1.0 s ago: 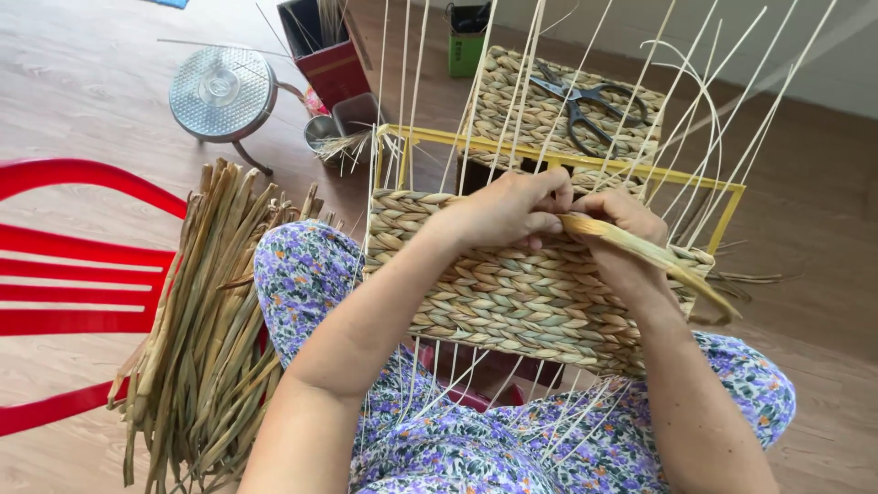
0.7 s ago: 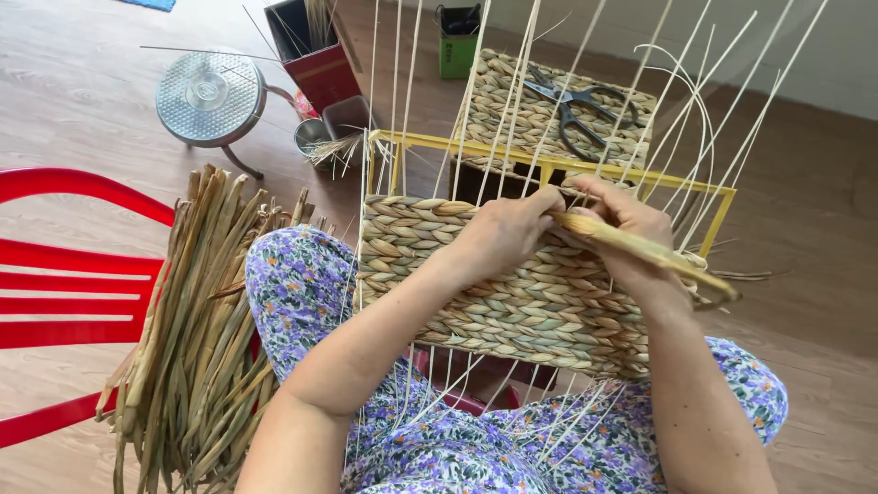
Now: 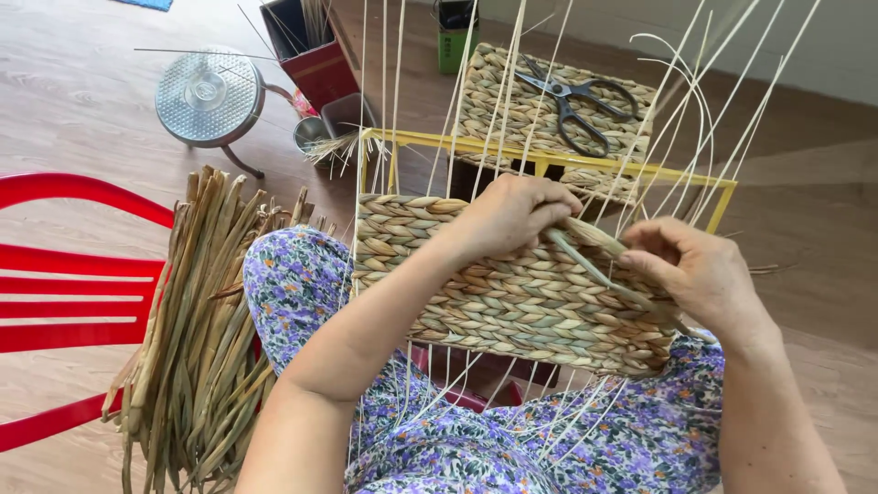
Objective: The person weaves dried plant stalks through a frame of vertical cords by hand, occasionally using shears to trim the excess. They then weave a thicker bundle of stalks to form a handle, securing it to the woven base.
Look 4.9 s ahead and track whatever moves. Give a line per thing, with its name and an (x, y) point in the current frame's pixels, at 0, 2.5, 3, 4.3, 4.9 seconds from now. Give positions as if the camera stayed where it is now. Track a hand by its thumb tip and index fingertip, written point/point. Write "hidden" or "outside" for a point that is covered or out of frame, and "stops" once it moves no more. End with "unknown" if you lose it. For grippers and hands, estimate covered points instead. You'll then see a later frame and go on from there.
thick yellowish dried stalk: (610, 247) (603, 272) (603, 272) (616, 278) (585, 278)
thin gray-green dried stalk: (597, 272) hidden hidden (653, 270) hidden
left hand: (569, 213)/(581, 203) (185, 243)/(166, 240) (192, 238)/(176, 231) (531, 244)/(538, 231) (554, 251)/(554, 241)

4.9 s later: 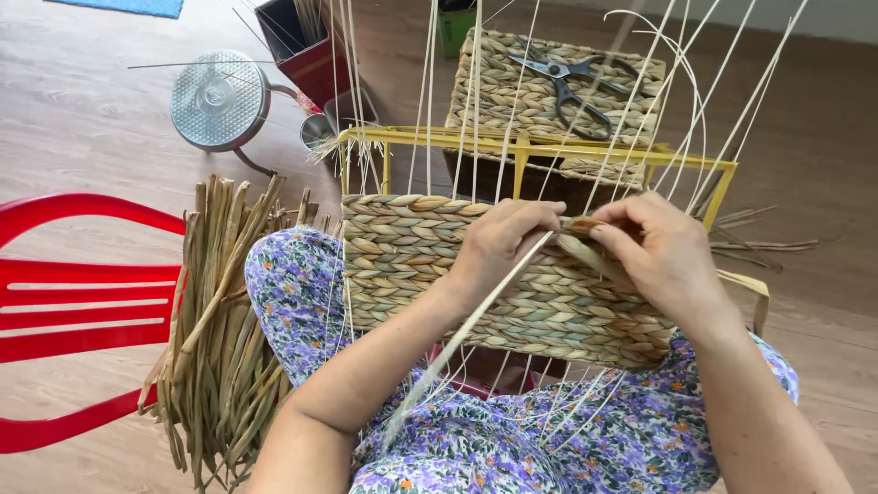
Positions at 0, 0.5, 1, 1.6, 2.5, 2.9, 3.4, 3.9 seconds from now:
thick yellowish dried stalk: (593, 258) (616, 259) (640, 261) (620, 279) (623, 282) (615, 272) (632, 256) (701, 196)
long pale dried stalk: (473, 318) (542, 268) (630, 235) (678, 229) (638, 259) (636, 253) hidden hidden
left hand: (551, 233)/(549, 223) (554, 234)/(550, 221) (578, 235)/(581, 222) (559, 222)/(560, 216) (574, 224)/(585, 216) (576, 208)/(578, 214) (587, 234)/(586, 204) (583, 230)/(577, 214)
right hand: (600, 230)/(602, 215) (563, 229)/(575, 221) (660, 250)/(659, 240) (713, 186)/(704, 195) (693, 262)/(696, 218) (673, 266)/(691, 277) (661, 285)/(665, 272) (623, 226)/(618, 206)

